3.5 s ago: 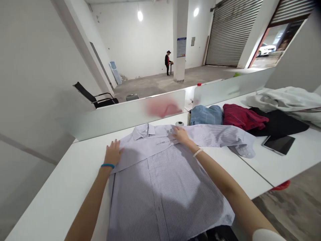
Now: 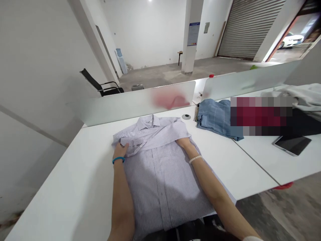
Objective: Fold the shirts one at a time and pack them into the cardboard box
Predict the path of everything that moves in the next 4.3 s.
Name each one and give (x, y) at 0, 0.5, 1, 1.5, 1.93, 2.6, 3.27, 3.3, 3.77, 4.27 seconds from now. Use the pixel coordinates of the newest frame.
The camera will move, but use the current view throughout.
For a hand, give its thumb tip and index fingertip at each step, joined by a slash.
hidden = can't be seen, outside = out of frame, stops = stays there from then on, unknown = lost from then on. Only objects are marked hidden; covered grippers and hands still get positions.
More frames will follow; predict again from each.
lavender striped shirt: (160, 171) (160, 172) (161, 167) (160, 168) (161, 164) (163, 161) (167, 160) stops
left hand: (126, 143)/(124, 143) (125, 139)/(121, 135) (145, 142)/(140, 137) (143, 142)/(139, 138) (144, 140)/(141, 137) (186, 125)/(181, 125) (183, 118)/(182, 116) (183, 118)/(182, 116) (193, 125)/(194, 122) (192, 124)/(192, 119)
right hand: (176, 134)/(179, 124) (178, 135)/(178, 126) (179, 136)/(180, 134) (178, 136)/(180, 129) (190, 139)/(189, 131) (197, 138)/(194, 137) (198, 139)/(194, 137) (198, 139)/(195, 137) (198, 139)/(196, 138) (189, 139)/(188, 132)

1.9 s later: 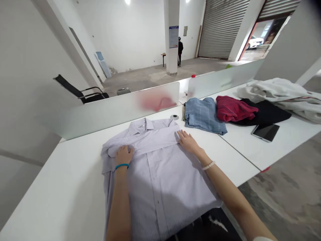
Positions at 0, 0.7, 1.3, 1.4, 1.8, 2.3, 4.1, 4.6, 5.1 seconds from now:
lavender striped shirt: (153, 171) (155, 167) (159, 165) (159, 165) (160, 166) (160, 164) (161, 193) (178, 240) (174, 221)
left hand: (133, 148)/(130, 145) (174, 126)/(170, 127) (171, 119)/(170, 118) (171, 119)/(170, 117) (182, 125)/(182, 122) (180, 124)/(180, 119) outside outside outside
right hand: (180, 140)/(177, 132) (186, 138)/(183, 137) (187, 139)/(184, 137) (187, 139)/(184, 137) (187, 139)/(185, 138) (178, 140)/(177, 133) (234, 224)/(224, 215) outside (264, 196)/(245, 189)

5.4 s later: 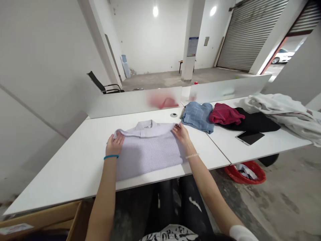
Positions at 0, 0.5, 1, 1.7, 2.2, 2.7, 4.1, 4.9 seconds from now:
lavender striped shirt: (149, 151) (148, 147) (149, 147) (148, 147) (153, 161) (156, 159) stops
left hand: (114, 133)/(120, 134) (133, 146)/(128, 141) (140, 144)/(136, 138) (127, 155)/(121, 148) (139, 161)/(134, 153) (142, 141)/(138, 136) (178, 179)/(182, 168) (160, 140)/(158, 136)
right hand: (176, 121)/(172, 125) (163, 135)/(164, 130) (164, 134)/(164, 127) (173, 142)/(174, 136) (175, 151)/(175, 143) (165, 138)/(165, 133) (196, 162)/(194, 157) (193, 147)/(191, 144)

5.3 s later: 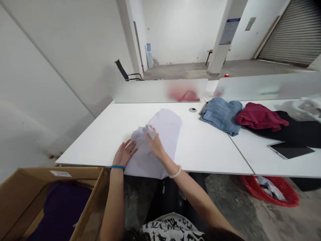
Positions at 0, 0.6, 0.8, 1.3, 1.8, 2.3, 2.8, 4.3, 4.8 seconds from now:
lavender striped shirt: (154, 144) (152, 148) (152, 151) (152, 151) (151, 158) (149, 163) (138, 169) (16, 240) hidden
left hand: (124, 142)/(131, 139) (134, 142)/(130, 139) (142, 136)/(134, 132) (134, 135)/(135, 134) (136, 136)/(131, 130) (138, 142)/(135, 142) (119, 150)/(117, 146) (45, 221)/(54, 213) (157, 154)/(158, 155)
right hand: (146, 134)/(147, 126) (133, 189)/(130, 173) (157, 173)/(152, 166) (167, 173)/(173, 160) (172, 173)/(167, 173) (171, 177)/(168, 173) (160, 173)/(161, 169) (76, 206)/(71, 210) (182, 143)/(179, 144)

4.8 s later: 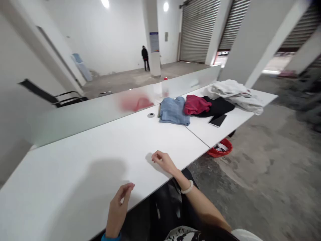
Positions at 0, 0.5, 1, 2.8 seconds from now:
blue checked shirt: (174, 111) (174, 111) (172, 112) (119, 164)
left hand: (131, 189)/(133, 186) (161, 168)/(163, 166) (161, 170)/(163, 166) (115, 150)/(114, 148)
right hand: (153, 157)/(151, 160) (193, 119)/(190, 119) (181, 111)/(181, 112) (156, 140)/(152, 137)

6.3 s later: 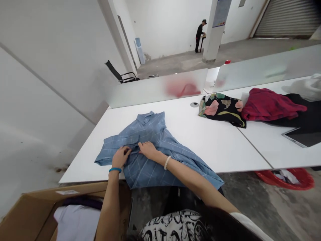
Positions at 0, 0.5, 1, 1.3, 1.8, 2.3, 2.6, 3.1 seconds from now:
blue checked shirt: (153, 153) (160, 151) (165, 147) (170, 144) (172, 142) (168, 153) (172, 151) (176, 155)
left hand: (131, 150)/(130, 149) (66, 166)/(61, 169) (147, 155)/(148, 150) (158, 143)/(157, 138) (148, 158)/(150, 157) unknown

